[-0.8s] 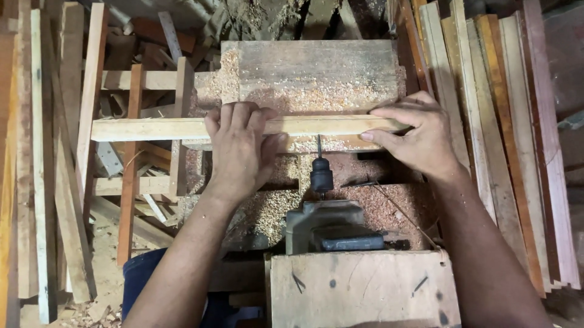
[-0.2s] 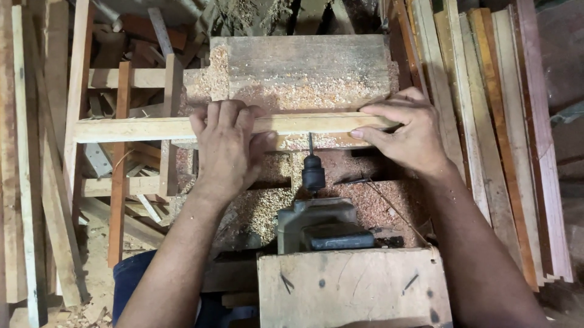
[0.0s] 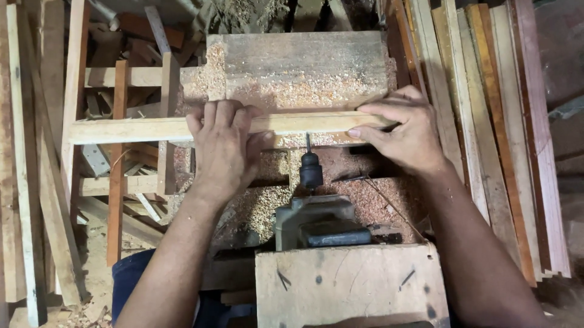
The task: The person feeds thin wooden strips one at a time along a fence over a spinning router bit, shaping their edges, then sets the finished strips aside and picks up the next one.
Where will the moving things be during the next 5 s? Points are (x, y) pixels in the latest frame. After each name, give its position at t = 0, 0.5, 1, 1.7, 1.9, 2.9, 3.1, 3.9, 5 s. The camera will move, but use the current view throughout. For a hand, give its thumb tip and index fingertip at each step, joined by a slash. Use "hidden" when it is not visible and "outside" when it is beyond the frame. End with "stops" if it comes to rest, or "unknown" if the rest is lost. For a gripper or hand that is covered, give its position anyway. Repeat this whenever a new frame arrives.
long pale wooden strip: (245, 126) (207, 120) (176, 125) (175, 129) (173, 131) (160, 129) (151, 126) (145, 131) (274, 108)
left hand: (263, 139)/(256, 118) (269, 143)/(273, 115) (279, 135)/(274, 113) (287, 134)/(285, 115) (287, 137)/(285, 119) (276, 141)/(277, 120) (265, 135)/(269, 114) (281, 135)/(277, 118) (210, 127)/(195, 92)
right hand: (350, 130)/(356, 109) (353, 125)/(356, 102) (343, 130)/(344, 105) (338, 131)/(339, 111) (339, 135)/(340, 115) (335, 132)/(334, 113) (330, 124)/(323, 106) (325, 131)/(320, 112) (410, 157)/(412, 124)

